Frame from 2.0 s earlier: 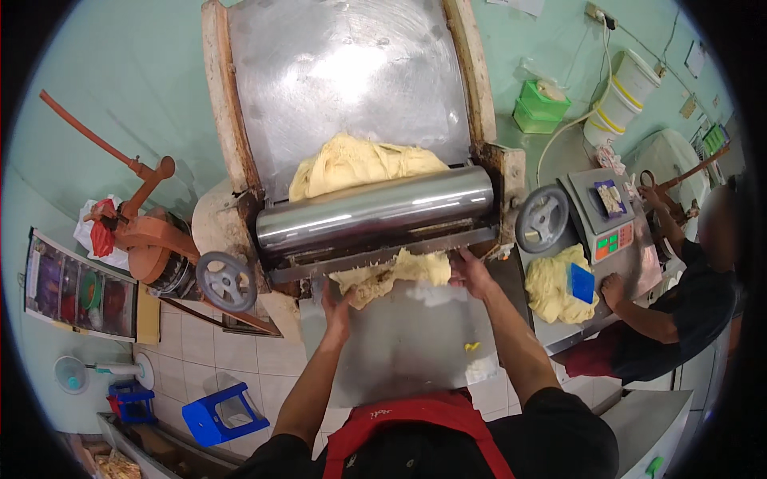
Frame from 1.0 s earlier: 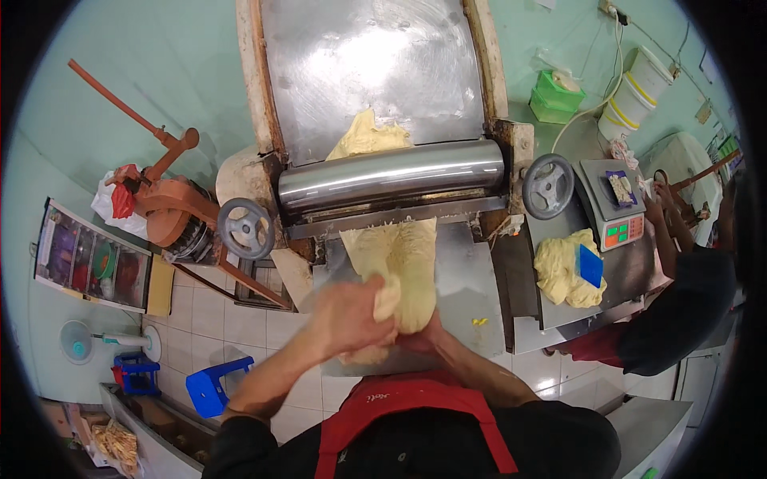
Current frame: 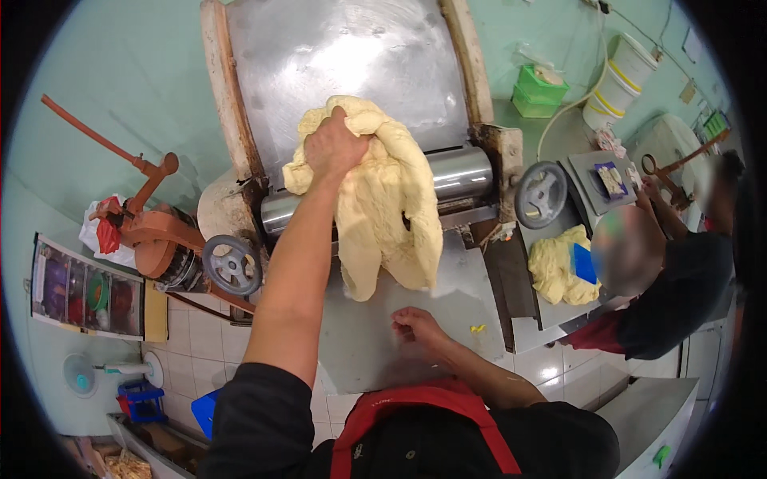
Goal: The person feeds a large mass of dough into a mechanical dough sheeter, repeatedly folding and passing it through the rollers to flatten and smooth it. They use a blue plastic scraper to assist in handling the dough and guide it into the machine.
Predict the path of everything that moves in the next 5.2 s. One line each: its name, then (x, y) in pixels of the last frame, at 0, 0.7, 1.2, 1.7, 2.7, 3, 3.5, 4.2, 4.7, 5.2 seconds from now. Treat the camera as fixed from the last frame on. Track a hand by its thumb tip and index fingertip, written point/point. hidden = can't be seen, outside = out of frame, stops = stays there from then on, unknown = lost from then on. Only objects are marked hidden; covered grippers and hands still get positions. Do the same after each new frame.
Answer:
large mass of yellow dough: (378, 192) (368, 161) (366, 165) (341, 182) (381, 180) (373, 189) (377, 196) (379, 177) (392, 248) (382, 181)
left hand: (368, 135)/(342, 118) (381, 214)/(353, 174) (374, 288)/(334, 262) (340, 255)/(330, 246) (406, 199)/(353, 146) (371, 139)/(337, 116) (380, 148)/(354, 128) (357, 253)/(342, 244) (384, 314)/(360, 316) (382, 160)/(366, 129)
right hand: (397, 318)/(394, 319) (414, 357)/(415, 354) (436, 291)/(436, 295) (424, 239)/(419, 242) (383, 189)/(355, 177) (379, 276)/(354, 287) (430, 326)/(424, 330) (424, 234)/(421, 234) (396, 322)/(379, 325) (401, 197)/(367, 184)

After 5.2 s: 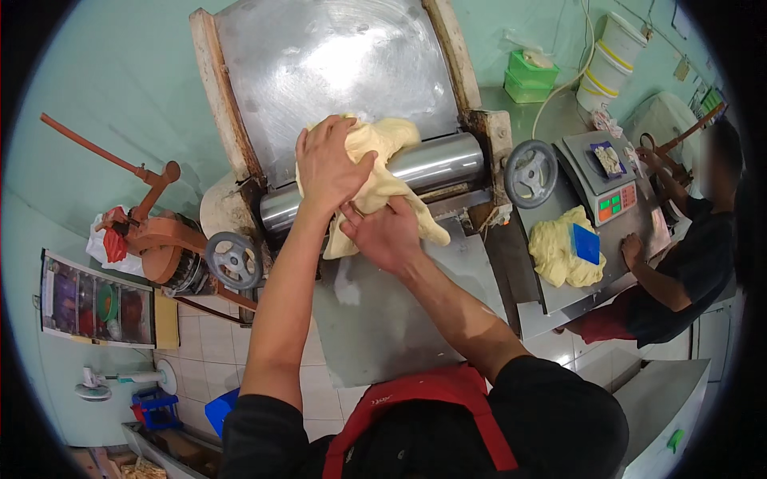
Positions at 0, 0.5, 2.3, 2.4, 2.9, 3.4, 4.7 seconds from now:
large mass of yellow dough: (374, 174) (376, 179) (359, 206) (379, 171) (377, 180) (392, 194) (397, 251)
left hand: (372, 152)/(354, 123) (374, 105)/(357, 103) (352, 262)/(322, 202) (380, 189)/(327, 128) (382, 116)/(345, 96) (398, 176)/(362, 144) (378, 329)/(361, 306)
right hand: (393, 188)/(359, 177) (439, 318)/(429, 319) (383, 220)/(355, 233) (376, 187)/(354, 196) (403, 322)/(400, 330) (415, 310)/(410, 315) (416, 290)/(398, 292)

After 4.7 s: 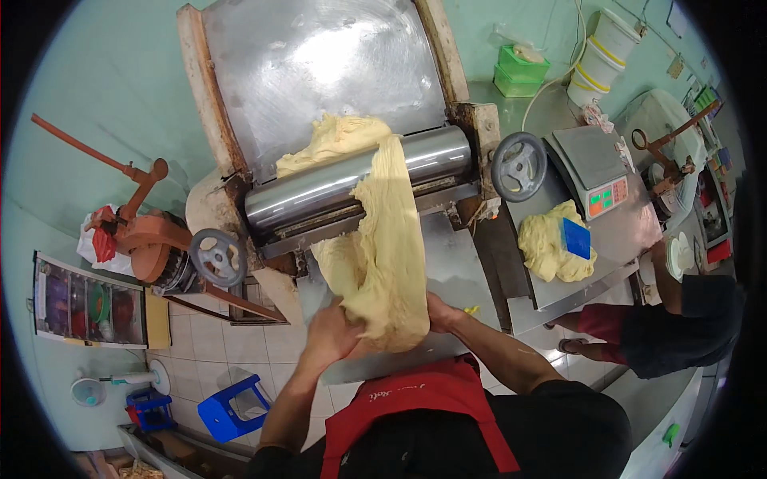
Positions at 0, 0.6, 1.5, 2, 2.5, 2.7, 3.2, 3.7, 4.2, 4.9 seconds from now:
large mass of yellow dough: (383, 245) (353, 191) (346, 184) (348, 195) (376, 226) (383, 245) (359, 160) (359, 188) (353, 192) (351, 190)
left hand: (366, 324)/(347, 302) (344, 130)/(312, 118) (370, 260)/(349, 232) (343, 247)/(337, 240) (370, 295)/(370, 294) (384, 312)/(362, 311) (374, 194)/(337, 152) (352, 121)/(331, 106) (377, 288)/(351, 255) (356, 244)/(342, 228)
right hand: (403, 285)/(385, 288) (371, 266)/(350, 261) (435, 269)/(430, 272) (411, 218)/(412, 213) (402, 268)/(393, 267) (398, 300)/(381, 302) (380, 195)/(343, 193) (412, 319)/(404, 325) (421, 301)/(419, 306) (408, 227)/(407, 213)

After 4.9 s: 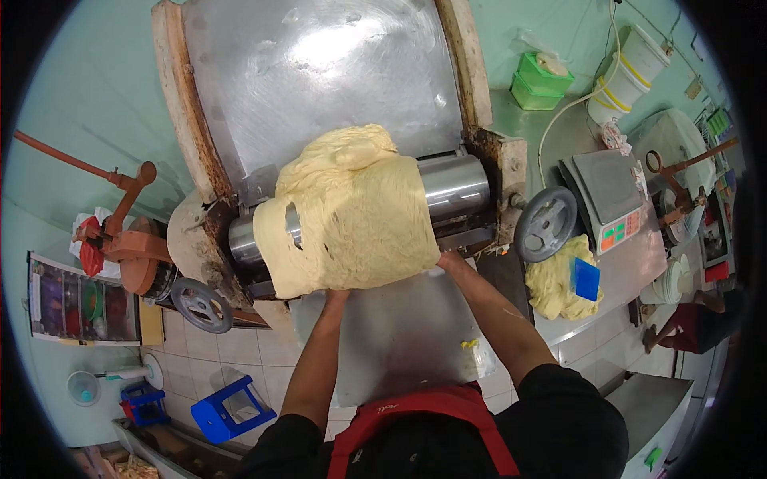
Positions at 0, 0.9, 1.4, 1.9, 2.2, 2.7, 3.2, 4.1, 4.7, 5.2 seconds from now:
large mass of yellow dough: (350, 213) (359, 257) (352, 222) (358, 229) (347, 225) (365, 206) (376, 231) (355, 215) (362, 210) (365, 200)
left hand: (353, 263)/(339, 245) (398, 309)/(326, 255) (358, 187)/(323, 136) (369, 144)/(347, 126) (373, 270)/(356, 234) (340, 272)/(329, 256) (349, 298)/(348, 286) (355, 164)/(322, 140) (379, 234)/(344, 195) (328, 272)/(313, 258)
right hand: (410, 248)/(410, 232) (378, 256)/(345, 247) (396, 292)/(354, 290) (406, 359)/(402, 362) (406, 325)/(403, 329) (440, 242)/(442, 225) (404, 266)/(395, 261) (380, 295)/(353, 296) (405, 351)/(404, 353) (444, 239)/(441, 232)

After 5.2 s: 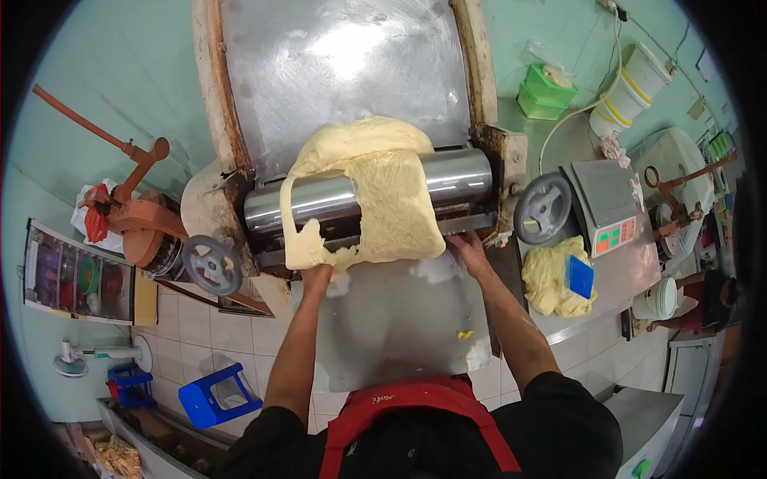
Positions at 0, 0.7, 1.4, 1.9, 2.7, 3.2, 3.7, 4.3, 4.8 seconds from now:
large mass of yellow dough: (378, 189) (397, 225) (367, 158) (379, 191) (378, 190) (378, 193) (386, 232) (381, 180) (366, 192)
left hand: (336, 255)/(322, 241) (370, 301)/(367, 292) (381, 179)/(331, 120) (395, 119)/(362, 91) (375, 299)/(355, 274) (366, 243)/(360, 234) (362, 278)/(340, 270) (376, 156)/(341, 123) (396, 129)/(365, 121)
right hand: (450, 233)/(447, 226) (407, 275)/(398, 268) (400, 195)/(358, 179) (360, 343)/(356, 333) (447, 274)/(446, 272) (414, 240)/(418, 222) (404, 258)/(379, 250) (428, 299)/(400, 297) (418, 345)/(412, 347)

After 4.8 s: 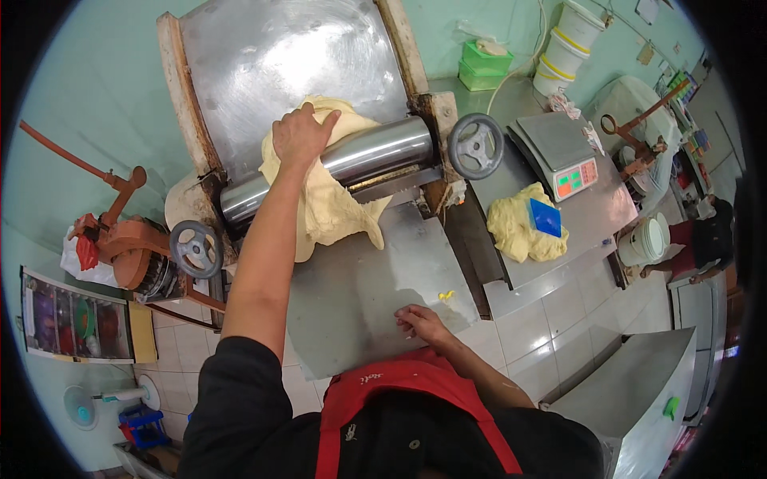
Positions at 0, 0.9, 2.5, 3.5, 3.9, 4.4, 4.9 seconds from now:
large mass of yellow dough: (324, 180) (319, 186) (293, 234) (326, 176) (324, 162) (325, 174) (330, 169)
left hand: (337, 115)/(311, 115) (344, 287)/(309, 267) (264, 180)/(267, 150) (324, 129)/(308, 121) (335, 174)/(307, 139) (323, 96)/(306, 113) (316, 89)/(306, 112)
right hand: (400, 313)/(397, 318) (387, 312)/(390, 311) (395, 217)/(352, 207) (338, 213)/(330, 208) (351, 261)/(348, 243) (363, 313)/(361, 309) (376, 301)/(375, 297)

